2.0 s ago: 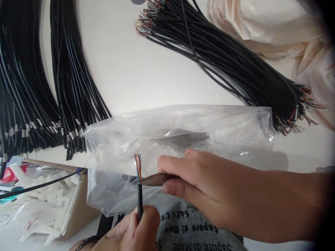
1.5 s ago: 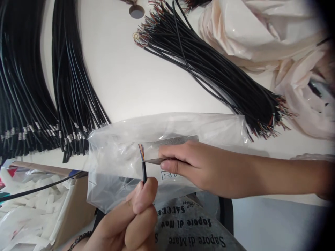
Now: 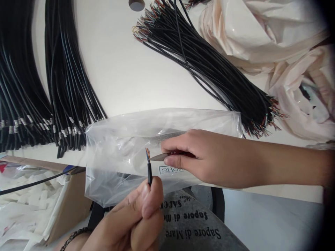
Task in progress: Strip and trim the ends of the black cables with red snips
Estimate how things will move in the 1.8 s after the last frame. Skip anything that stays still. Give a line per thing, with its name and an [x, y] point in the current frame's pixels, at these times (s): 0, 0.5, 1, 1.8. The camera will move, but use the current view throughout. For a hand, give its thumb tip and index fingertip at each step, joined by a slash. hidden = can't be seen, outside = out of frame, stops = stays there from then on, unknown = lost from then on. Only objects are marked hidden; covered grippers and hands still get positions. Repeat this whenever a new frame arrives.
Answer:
black cable with exposed colored wires: [150, 175] [149, 170] [153, 173] [157, 176]
left hand: [144, 181]/[145, 212] [146, 185]/[148, 202] [156, 186]/[156, 206] [162, 186]/[164, 206]
right hand: [164, 159]/[180, 169] [167, 158]/[188, 167] [167, 158]/[187, 166] [172, 163]/[196, 174]

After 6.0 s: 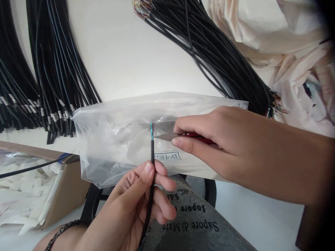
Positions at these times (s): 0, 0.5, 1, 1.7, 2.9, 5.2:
black cable with exposed colored wires: [152, 159] [152, 159] [157, 167] [144, 207] [134, 201] [128, 179]
red snips: [183, 137] [182, 140] [186, 156] hidden hidden [169, 190]
left hand: [162, 168]/[166, 175] [164, 169]/[166, 176] [171, 171]/[172, 191] [147, 206]/[158, 217] [149, 209]/[159, 202] [143, 219]/[137, 201]
right hand: [174, 138]/[194, 152] [173, 142]/[195, 156] [187, 158]/[196, 167] unknown

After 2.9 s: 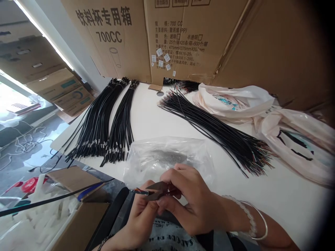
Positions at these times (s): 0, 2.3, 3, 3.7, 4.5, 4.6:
black cable with exposed colored wires: [148, 194] [148, 173] [154, 178] [156, 177] [158, 183] [158, 183]
red snips: [167, 188] [163, 168] [171, 171] [171, 169] [175, 167] [175, 167]
left hand: [155, 195]/[162, 205] [153, 181]/[149, 197] [150, 188]/[140, 197] [154, 189]/[145, 194] [151, 195]/[144, 201] [151, 196]/[144, 200]
right hand: [160, 198]/[165, 197] [153, 172]/[157, 175] [166, 175]/[175, 176] [165, 172]/[173, 172] [168, 175]/[176, 172] [169, 175]/[176, 172]

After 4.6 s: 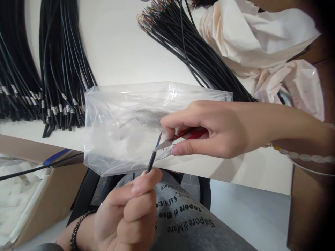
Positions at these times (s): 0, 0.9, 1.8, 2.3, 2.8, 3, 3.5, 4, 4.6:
black cable with exposed colored wires: [151, 162] [137, 154] [142, 149] [144, 136] [145, 148] [157, 168] [184, 203] [200, 211] [190, 204]
red snips: [181, 137] [166, 141] [166, 140] [165, 126] [189, 124] [219, 110] hidden hidden hidden
left hand: [143, 188]/[129, 189] [132, 176]/[123, 183] [140, 173]/[126, 176] [145, 155]/[127, 164] [146, 162]/[143, 181] [153, 171]/[162, 201] [171, 193]/[177, 202] [165, 185]/[179, 190] [171, 180]/[196, 179]
right hand: [170, 150]/[183, 145] [155, 148]/[168, 146] [154, 149]/[171, 145] [155, 129]/[170, 132] [170, 133]/[184, 124] [198, 126]/[206, 112] unknown

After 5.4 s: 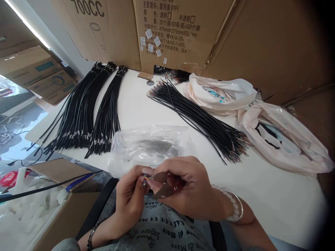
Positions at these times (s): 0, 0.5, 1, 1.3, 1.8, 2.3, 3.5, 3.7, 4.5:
black cable with exposed colored wires: [145, 181] [147, 179] [148, 175] [143, 162] [142, 159] [143, 156] [145, 151] stops
red snips: [172, 184] [170, 176] [168, 159] [168, 158] [159, 153] [160, 151] [158, 145] stops
left hand: [147, 173]/[155, 178] [147, 174]/[153, 176] [146, 177]/[151, 191] [143, 164]/[150, 173] [143, 165]/[143, 165] [143, 164]/[144, 160] [144, 156]/[146, 159] stops
right hand: [148, 189]/[158, 188] [147, 187]/[161, 187] [157, 165]/[163, 156] [157, 161]/[168, 158] [150, 155]/[162, 156] [150, 154]/[159, 153] [145, 147]/[166, 147] [150, 146]/[168, 147] [146, 149]/[163, 151]

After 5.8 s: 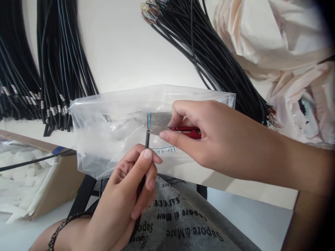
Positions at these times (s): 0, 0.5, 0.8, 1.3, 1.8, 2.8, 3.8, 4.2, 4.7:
black cable with exposed colored wires: [147, 143] [147, 146] [149, 144] [146, 146] [146, 151] [126, 184] [110, 206] [123, 207] hidden
red snips: [177, 130] [178, 132] [180, 128] [182, 131] [181, 135] [184, 132] [157, 195] [167, 196] [175, 195]
left hand: [154, 145]/[161, 163] [156, 149]/[160, 167] [156, 148]/[162, 166] [156, 149]/[159, 167] [148, 159]/[155, 168] [138, 158]/[147, 154] [116, 201]/[127, 206] [127, 202]/[136, 206] unknown
right hand: [161, 133]/[176, 135] [161, 136]/[179, 143] [164, 130]/[183, 136] [164, 131]/[186, 136] [161, 135]/[186, 143] [183, 133]/[188, 129] [131, 220]/[157, 199] unknown

